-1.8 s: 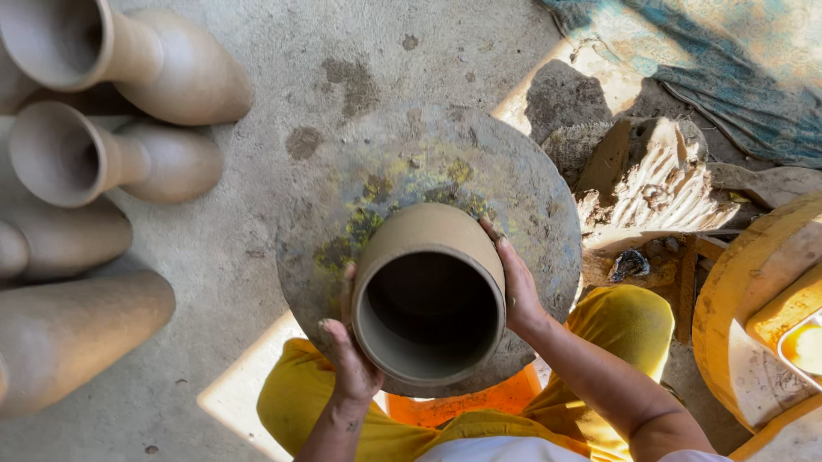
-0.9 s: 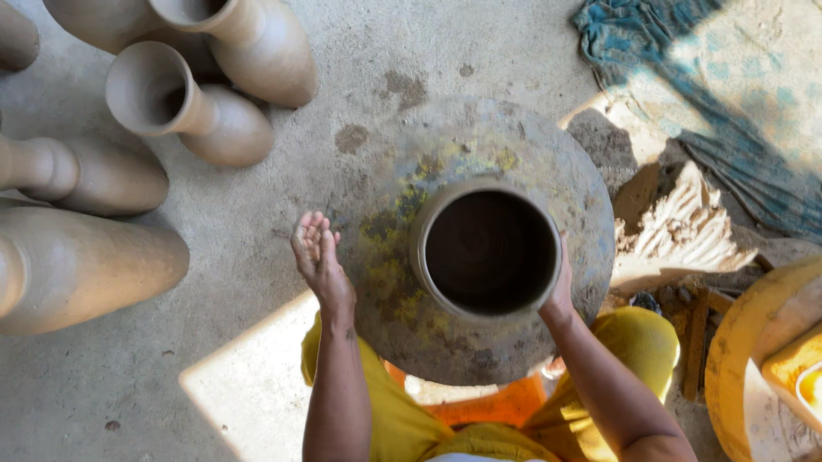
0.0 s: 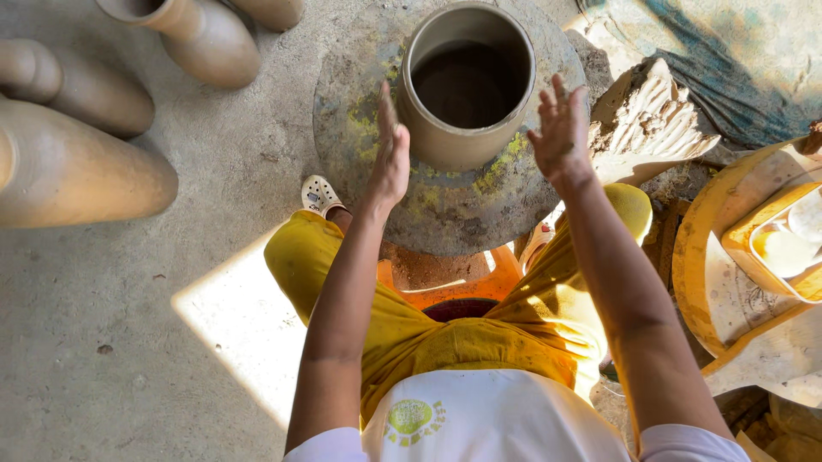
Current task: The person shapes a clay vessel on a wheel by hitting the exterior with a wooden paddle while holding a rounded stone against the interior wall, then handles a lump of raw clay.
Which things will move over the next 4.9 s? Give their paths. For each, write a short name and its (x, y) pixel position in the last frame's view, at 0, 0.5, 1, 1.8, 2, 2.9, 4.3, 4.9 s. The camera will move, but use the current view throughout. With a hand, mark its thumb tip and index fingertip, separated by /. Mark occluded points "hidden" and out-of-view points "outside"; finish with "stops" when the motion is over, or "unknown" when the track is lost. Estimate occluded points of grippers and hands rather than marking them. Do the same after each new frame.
rounded stone: hidden hidden hidden (325, 286) (334, 284) (313, 339) (465, 329) (452, 326)
wooden paddle: hidden hidden hidden hidden hidden hidden (812, 421) (623, 368)
left hand: (395, 132)/(382, 88) (386, 119)/(394, 73) (385, 122)/(395, 105) (334, 265)/(298, 293) (336, 259)/(312, 278) (297, 344)/(309, 327) (462, 306)/(498, 306) (437, 282)/(488, 296)
right hand: (585, 85)/(558, 76) (542, 92)/(510, 81) (544, 87)/(508, 76) (529, 108)/(513, 87) (547, 104)/(536, 81) outside (726, 455)/(739, 430) (612, 408)/(632, 377)

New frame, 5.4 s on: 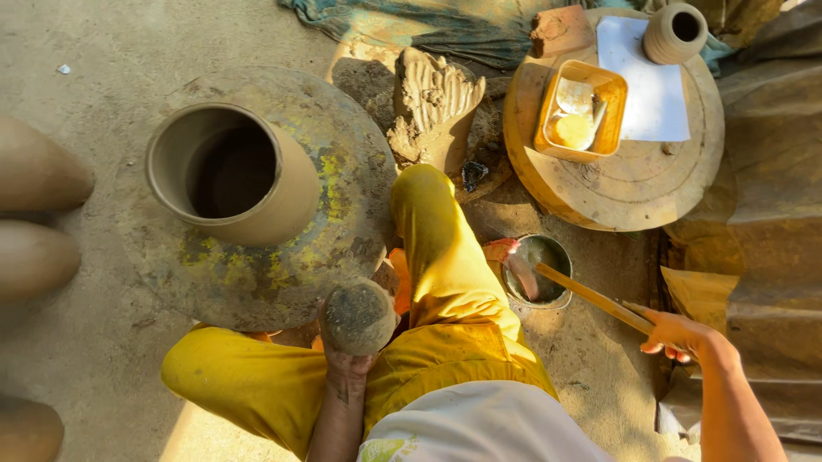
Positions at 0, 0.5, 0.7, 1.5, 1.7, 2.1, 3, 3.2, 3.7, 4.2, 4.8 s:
wide-mouthed clay vessel: (231, 173) (231, 173) (231, 173) (231, 173) (231, 173) (231, 173) (231, 173) (231, 173) (241, 156) (238, 150) (230, 153)
round grey pottery wheel: (257, 199) (257, 199) (257, 199) (257, 199) (257, 199) (257, 199) (257, 199) (257, 199) (277, 180) stops
rounded stone: (357, 317) (370, 306) (367, 302) (368, 298) (363, 304) (297, 315) (248, 177) (257, 186) stops
wooden paddle: (597, 300) (663, 218) (570, 193) (473, 257) (454, 255) (487, 141) (384, 129) (373, 110) (349, 161) (334, 169) (323, 180)
left hand: (318, 303)/(357, 285) (328, 299)/(356, 277) (328, 295)/(357, 274) (328, 295)/(359, 273) (317, 300)/(353, 276) (241, 329)/(280, 268) (257, 144)/(227, 136) (256, 149)/(243, 169) (248, 141)/(270, 163) (257, 142)/(275, 162) (259, 148)/(271, 170)
right hand: (647, 347)/(634, 302) (668, 295)/(640, 268) (649, 275)/(604, 266) (549, 263)/(512, 246) (541, 272)/(510, 259) (530, 238)/(481, 200) (382, 176)/(408, 139) (367, 171)/(389, 130) (352, 217)/(349, 173) (356, 226)/(355, 177) (353, 231)/(350, 180)

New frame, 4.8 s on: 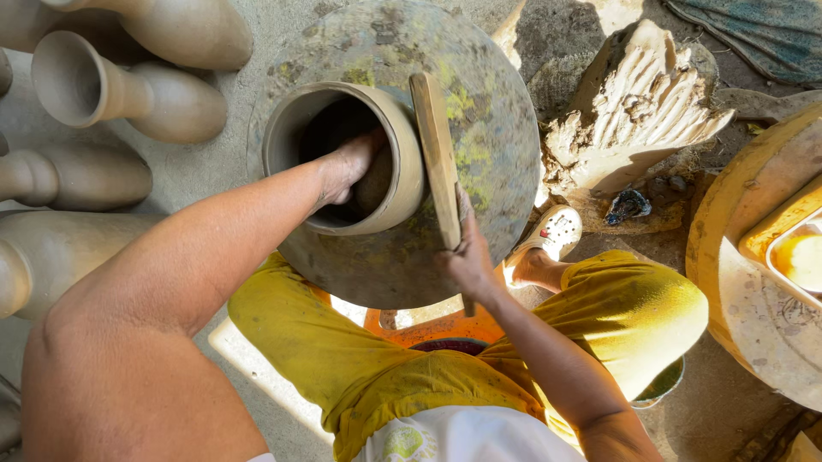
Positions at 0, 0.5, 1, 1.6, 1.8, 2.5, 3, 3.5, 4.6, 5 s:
rounded stone: (372, 177) (372, 170) (368, 181) (375, 176) (374, 182) (377, 182) (380, 181) (384, 175) (388, 168) (386, 175)
wooden paddle: (442, 182) (536, 148) (437, 181) (502, 143) (439, 181) (443, 180) (527, 164) (519, 145) (457, 158) (507, 143)
left hand: (385, 133)/(392, 151) (376, 129)/(386, 140) (380, 132)/(388, 141) (379, 127)/(382, 135) (385, 134)/(392, 148) (391, 138)/(394, 141) (392, 143)/(397, 153) (389, 131)/(392, 138) (392, 127)/(394, 134) (391, 137)/(392, 145)
right hand: (448, 254)/(471, 193) (458, 223)/(477, 197) (452, 259)/(467, 202) (459, 228)/(482, 183) (458, 253)/(471, 192) (461, 250)/(465, 195) (454, 234)/(485, 196) (466, 224)/(485, 182) (468, 243)/(484, 182) (469, 233)/(486, 200)

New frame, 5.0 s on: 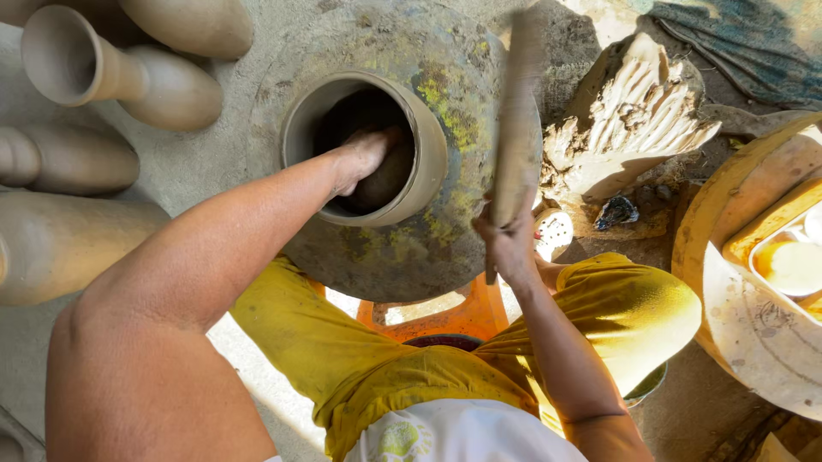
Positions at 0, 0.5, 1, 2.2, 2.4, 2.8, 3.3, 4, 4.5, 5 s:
wooden paddle: (512, 141) (454, 163) (509, 165) (454, 161) (500, 151) (454, 181) (474, 160) (464, 157) (453, 178) (449, 174)
left hand: (397, 131)/(396, 139) (398, 116)/(402, 127) (401, 129)/(397, 136) (395, 118)/(401, 129) (391, 129)/(388, 138) (398, 128)/(400, 137) (396, 122)/(398, 135) (400, 112)/(404, 124) (406, 125)/(405, 139) (398, 129)/(400, 142)
right hand: (471, 229)/(489, 198) (477, 239)/(481, 187) (465, 239)/(494, 186) (472, 240)/(488, 184) (456, 229)/(465, 194) (461, 249)/(485, 187) (476, 238)/(499, 185) (463, 235)/(479, 177) (452, 248)/(487, 184) (470, 251)/(493, 195)

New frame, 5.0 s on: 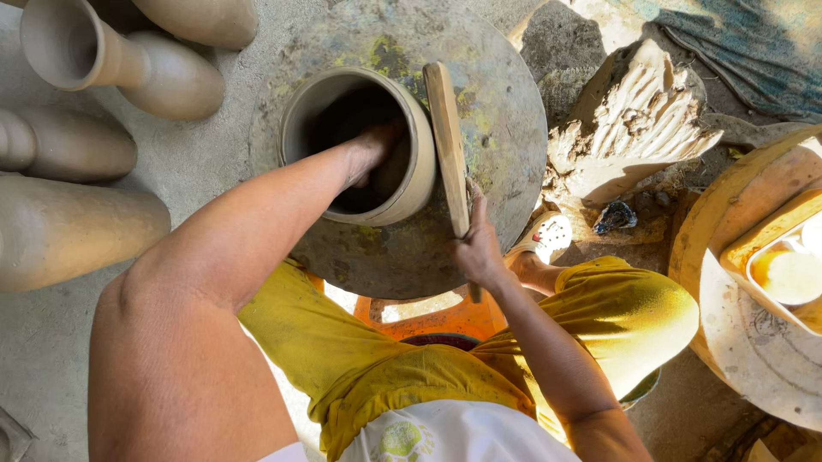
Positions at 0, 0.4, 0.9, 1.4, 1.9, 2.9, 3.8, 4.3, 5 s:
wooden paddle: (451, 171) (458, 171) (509, 168) (516, 156) (466, 164) (508, 159) (460, 168) (457, 164) (460, 173)
left hand: (401, 124)/(403, 138) (409, 129)/(409, 140) (409, 135)/(404, 141) (407, 127)/(403, 136) (404, 120)/(407, 134) (405, 117)/(404, 127) (412, 111)/(413, 122) (405, 110)/(415, 126) (419, 116)/(422, 131)
right hand: (469, 249)/(494, 193) (470, 243)/(482, 191) (462, 237)/(487, 197) (463, 221)/(484, 187) (470, 240)/(482, 186) (464, 228)/(483, 189) (471, 243)/(483, 190) (465, 246)/(476, 184) (445, 241)/(477, 175)

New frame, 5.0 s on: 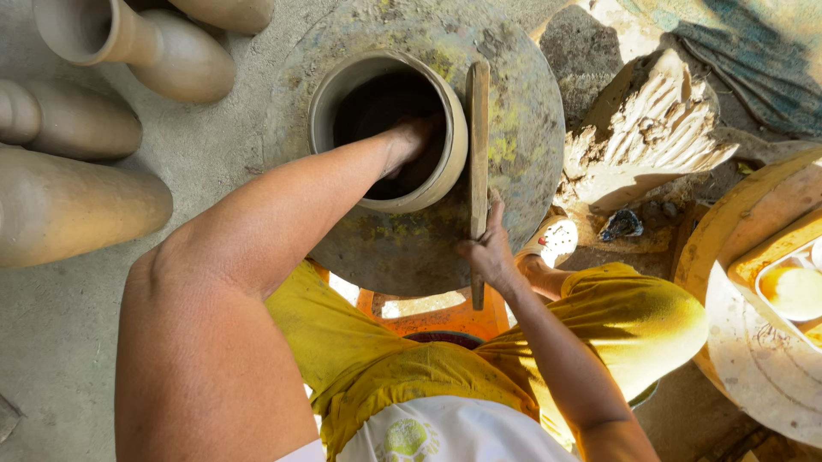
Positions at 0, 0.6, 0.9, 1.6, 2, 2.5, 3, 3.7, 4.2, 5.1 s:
round grey pottery wheel: (415, 145) (420, 144) (416, 153) stops
rounded stone: (419, 151) (410, 147) (412, 137) (411, 127) (410, 133) (414, 136) (414, 128) (418, 134) stops
wooden paddle: (479, 172) (501, 158) (478, 159) (509, 136) (536, 156) (481, 159) (483, 133) (491, 151) (489, 170) (551, 160)
left hand: (440, 112)/(440, 128) (417, 114)/(407, 124) (421, 95)/(423, 102) (421, 100)/(405, 71) (419, 104)/(408, 77) (421, 113)/(414, 83) (419, 102)/(402, 76) (424, 111)/(409, 80) (427, 114)/(419, 88) (426, 115)/(416, 88)
right hand: (458, 239)/(498, 175) (477, 237)/(509, 182) (477, 241)/(499, 183) (485, 217)/(517, 155) (482, 224)/(518, 176) (481, 236)/(499, 178) (482, 217)/(497, 161) (480, 233)/(500, 173) (491, 244)/(503, 181) (494, 226)/(552, 180)

